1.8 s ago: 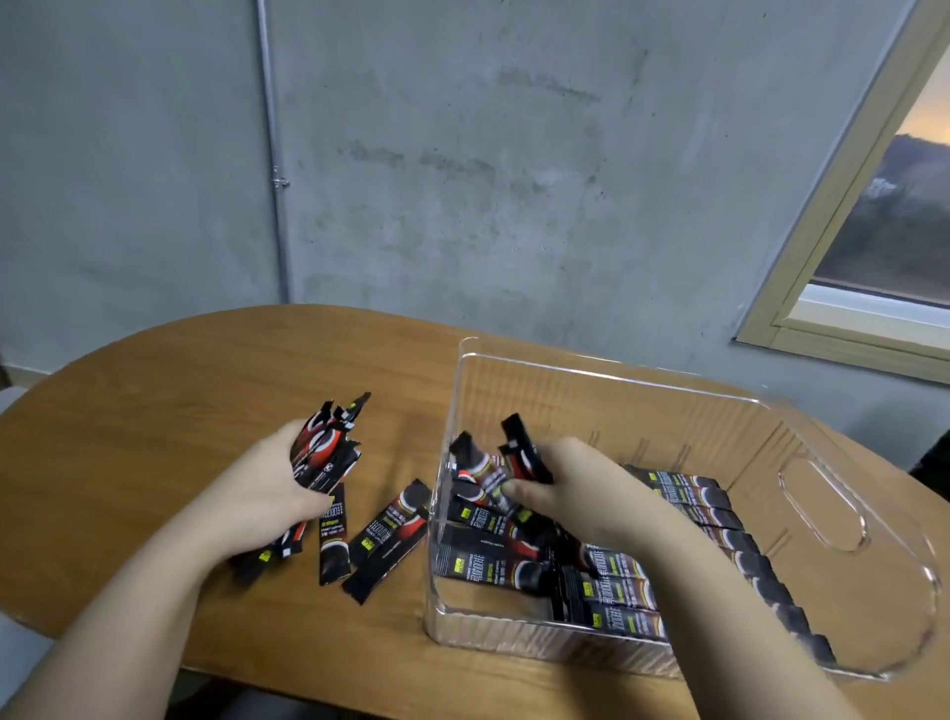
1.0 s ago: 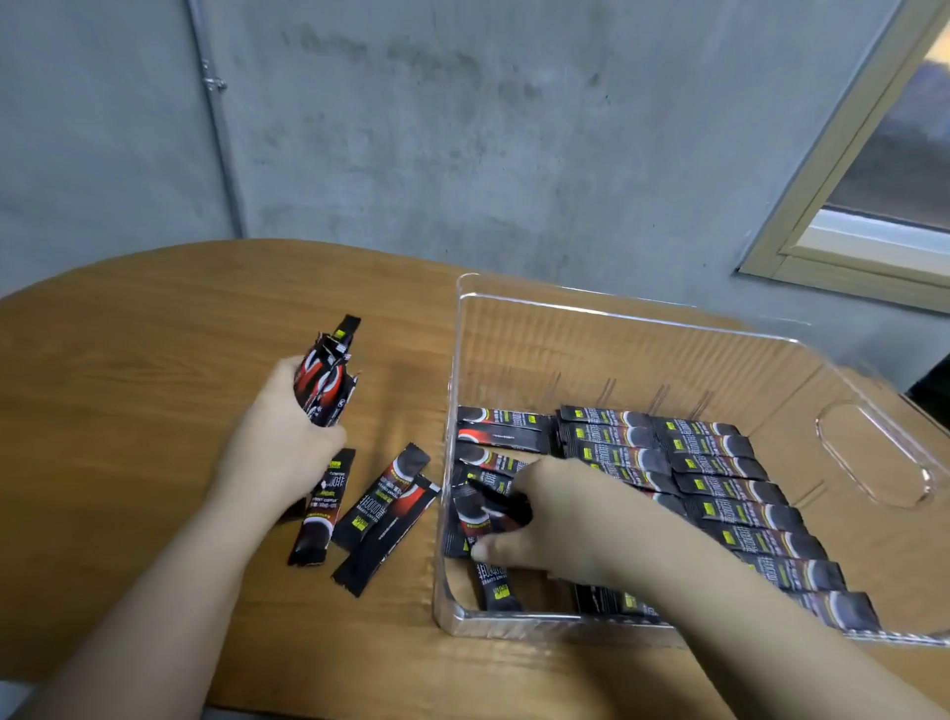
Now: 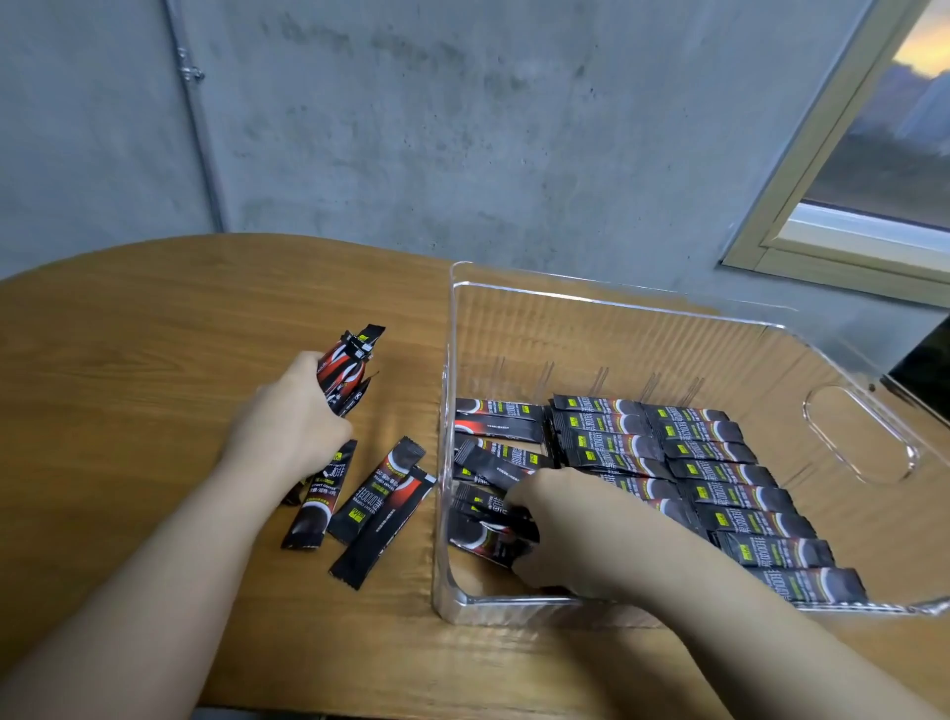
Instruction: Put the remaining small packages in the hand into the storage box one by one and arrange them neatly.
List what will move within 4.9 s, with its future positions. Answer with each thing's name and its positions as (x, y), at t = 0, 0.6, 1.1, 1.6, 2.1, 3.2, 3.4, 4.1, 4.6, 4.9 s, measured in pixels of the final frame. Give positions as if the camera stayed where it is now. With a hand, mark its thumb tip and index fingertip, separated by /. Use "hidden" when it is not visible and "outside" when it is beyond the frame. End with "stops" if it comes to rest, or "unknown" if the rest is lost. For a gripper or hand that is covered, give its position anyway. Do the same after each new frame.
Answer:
black coffee stick packet: (493, 545) (508, 559) stops
black coffee stick packet: (490, 508) (513, 520) stops
black coffee stick packet: (517, 520) (516, 434) (516, 430) (588, 521) (601, 524) (604, 506) (585, 445) (574, 442) (562, 433) (556, 422)
black coffee stick packet: (520, 515) (520, 429) (520, 425) (593, 516) (606, 519) (609, 501) (590, 442) (577, 439) (565, 430) (560, 419)
right hand: (526, 545)/(531, 533) (521, 466)/(549, 458) (511, 448)/(537, 461) (619, 513)/(528, 504) (620, 528)/(550, 506) (620, 513)/(556, 522) (605, 465)/(553, 457) (584, 453)/(554, 452) (587, 444)/(549, 449) (576, 433)/(546, 432)

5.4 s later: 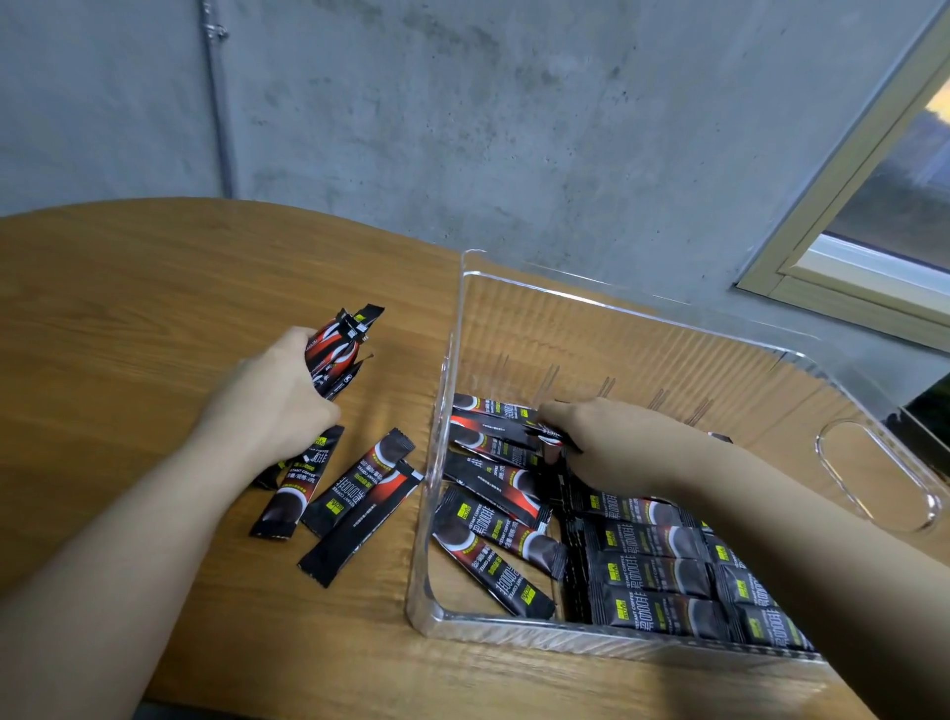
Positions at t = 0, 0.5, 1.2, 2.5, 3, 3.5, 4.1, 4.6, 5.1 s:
black coffee stick packet: (493, 570) (493, 570) (493, 570) (493, 570) (493, 570) (493, 570) (484, 574) (490, 549) (490, 549)
black coffee stick packet: (552, 434) (554, 408) (552, 399) (494, 465) (492, 470) (503, 519) (493, 541) (519, 494) (508, 501)
black coffee stick packet: (557, 430) (559, 405) (556, 396) (498, 459) (496, 464) (506, 513) (497, 535) (523, 488) (506, 490)
right hand: (563, 447)/(547, 441) (576, 425)/(542, 420) (570, 412)/(540, 400) (490, 488)/(506, 461) (491, 496)/(500, 471) (507, 544)/(519, 520) (482, 599)/(509, 544) (493, 528)/(521, 502) (469, 512)/(523, 513)

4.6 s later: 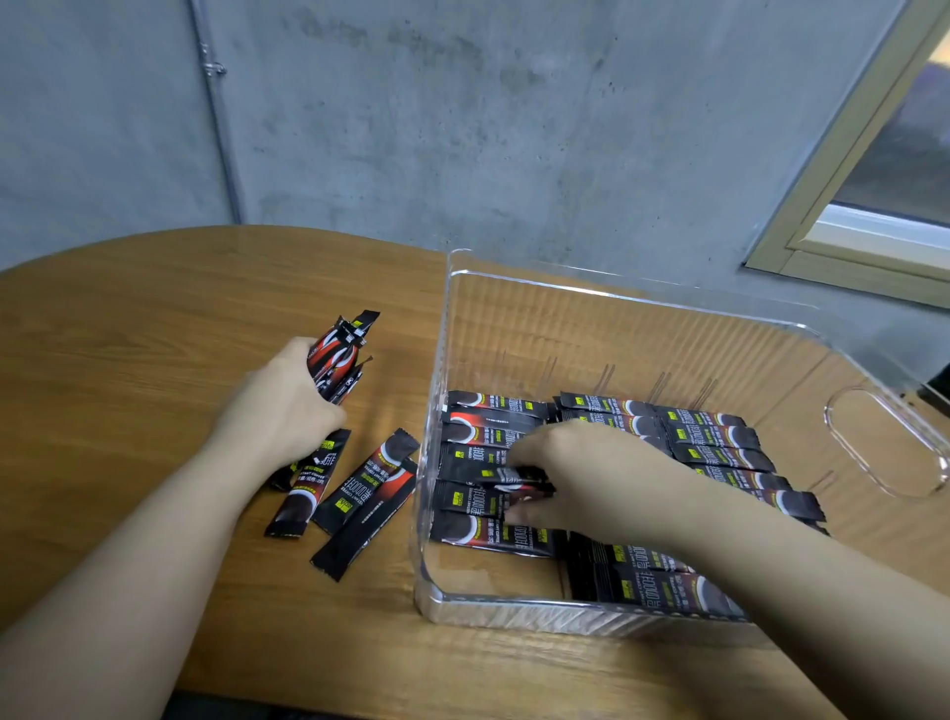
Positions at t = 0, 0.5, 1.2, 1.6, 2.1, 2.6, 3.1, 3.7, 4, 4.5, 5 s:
black coffee stick packet: (520, 482) (503, 486) (501, 548) (496, 565) stops
black coffee stick packet: (524, 477) (501, 477) (488, 446) (528, 499) (506, 527) (511, 473) (513, 477) (516, 465) (495, 425) (495, 394) (492, 389)
right hand: (497, 517)/(524, 491) (465, 500)/(521, 499) (457, 461)/(502, 470) (510, 546)/(528, 528) (492, 569)/(485, 540) (493, 493)/(480, 455) (500, 492)/(481, 464) (534, 458)/(486, 450) (485, 429)/(515, 413) (454, 408)/(493, 366) (462, 418)/(512, 382)

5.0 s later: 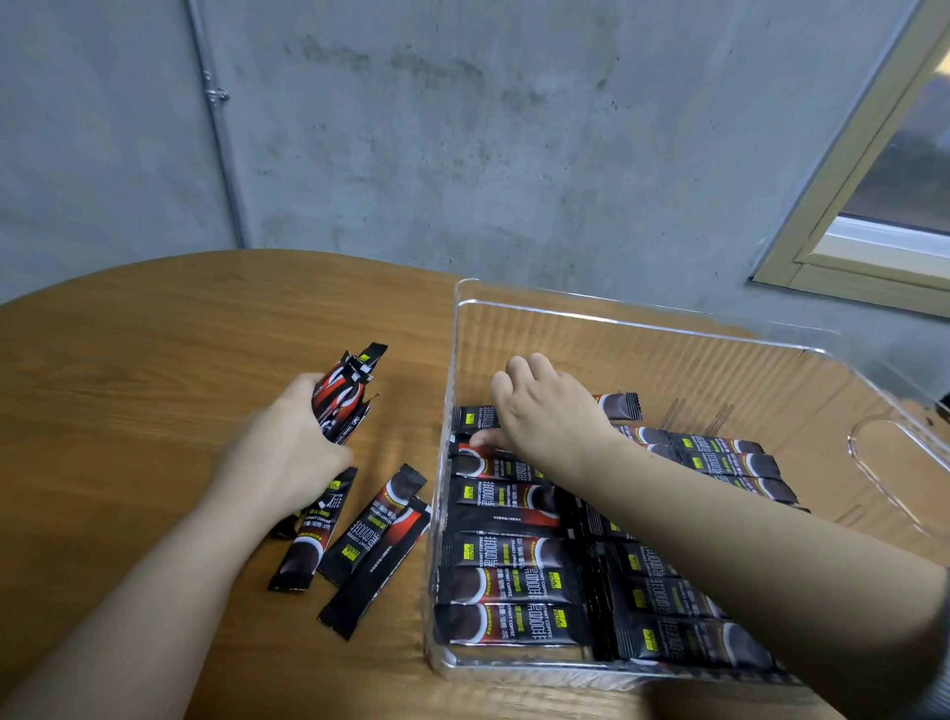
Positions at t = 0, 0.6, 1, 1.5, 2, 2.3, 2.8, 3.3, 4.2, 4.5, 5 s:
bundle of black coffee stick packets: (327, 426) (326, 425) (328, 425) (327, 427) (328, 427) (329, 426) (328, 427) (319, 421) (339, 377) (342, 372) (367, 355)
black coffee stick packet: (502, 420) (499, 427) (504, 452) (499, 447) (500, 475) (504, 462) (502, 449) stops
black and red coffee stick packet: hidden hidden hidden hidden hidden hidden hidden hidden (416, 374) (472, 370) (510, 333)
left hand: (343, 452)/(333, 384) (343, 453)/(331, 381) (341, 452)/(330, 382) (345, 454)/(332, 386) (346, 455)/(333, 388) (345, 454)/(332, 388) (344, 453)/(331, 385) (342, 448)/(330, 384) (440, 428)/(455, 333) (441, 417)/(428, 344) (474, 426)/(482, 375)
right hand: (472, 450)/(523, 413) (459, 428)/(516, 406) (538, 372)/(531, 367) (455, 462)/(456, 386) (506, 481)/(479, 439) (505, 474)/(498, 450) (510, 446)/(516, 429) (496, 442)/(492, 432) (388, 343)/(401, 351) (475, 306)/(483, 330) (441, 311)/(474, 372)

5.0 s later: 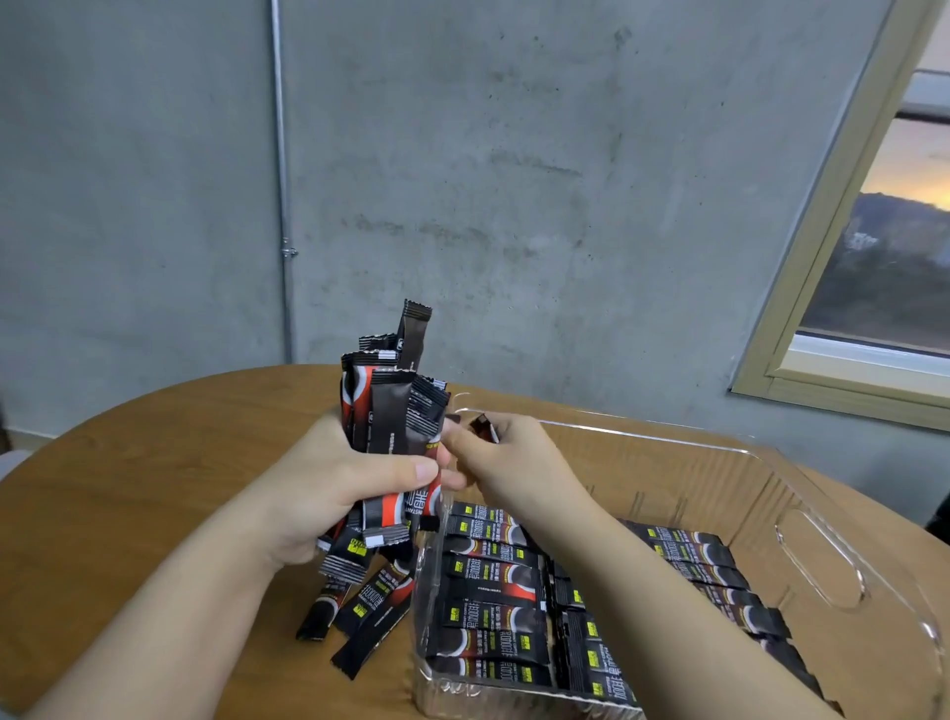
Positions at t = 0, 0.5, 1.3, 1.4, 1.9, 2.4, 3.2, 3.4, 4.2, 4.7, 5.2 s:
bundle of black coffee stick packets: (386, 442) (308, 491) (318, 528) (318, 528) (319, 528) (319, 528) (328, 501) (351, 496) (367, 472) (356, 465) (328, 520)
black and red coffee stick packet: (478, 434) (526, 484) (491, 548) stops
black coffee stick packet: hidden hidden hidden hidden hidden hidden hidden (398, 479) (435, 486) (442, 476) (535, 544)
black and red coffee stick packet: hidden hidden hidden hidden hidden hidden hidden hidden (402, 512) (402, 493) (506, 536)
left hand: (439, 481)/(450, 457) (324, 514)/(326, 473) (332, 547)/(326, 492) (331, 545)/(326, 492) (327, 546)/(326, 495) (331, 548)/(327, 492) (364, 523)/(365, 481) (404, 525)/(416, 468) (408, 493)/(416, 445) (404, 476)/(396, 432) (338, 542)/(334, 516)
right hand: (433, 419)/(454, 459) (553, 475)/(542, 491) (490, 551)/(492, 521) (487, 551)/(491, 527) (478, 520)/(491, 505) (486, 577)/(481, 540) (443, 470)/(438, 446) (396, 469)/(394, 434) (439, 431)/(437, 433) (466, 422)/(462, 425) (575, 523)/(561, 511)

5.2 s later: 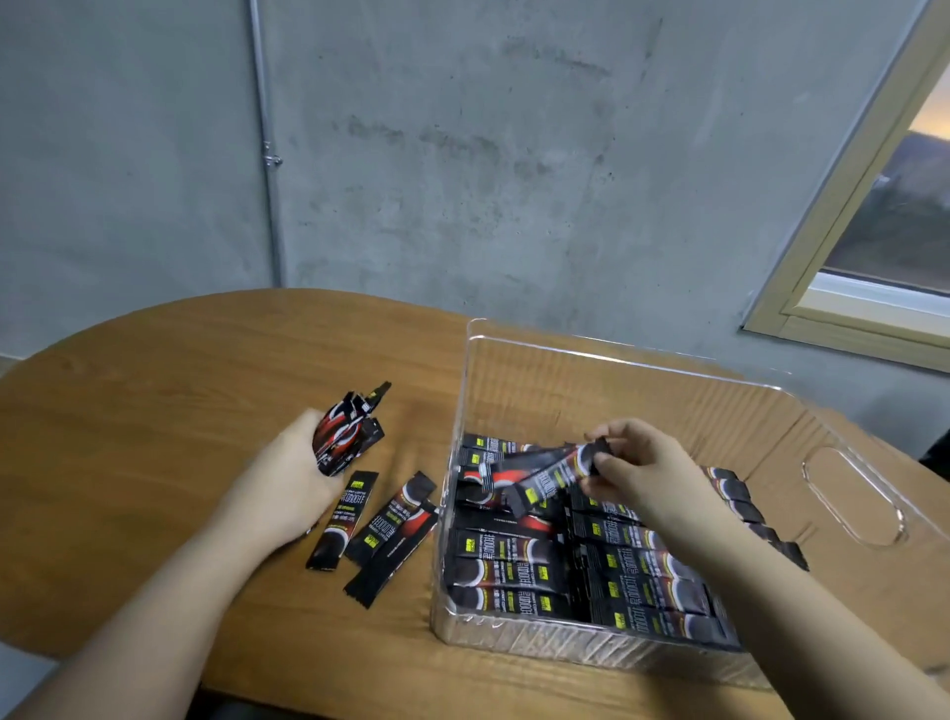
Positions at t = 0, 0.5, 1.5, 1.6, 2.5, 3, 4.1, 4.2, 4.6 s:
black coffee stick packet: (554, 478) (517, 520) (505, 567) stops
black and red coffee stick packet: (522, 469) (499, 512) (504, 519) (504, 519) (499, 549) stops
right hand: (597, 458)/(584, 445) (558, 498)/(563, 510) (522, 533)/(521, 494) (522, 534)/(522, 502) (513, 561)/(518, 516) (552, 519)/(545, 494) (505, 558)/(519, 539) (501, 555)/(524, 539) (494, 542)/(526, 540)

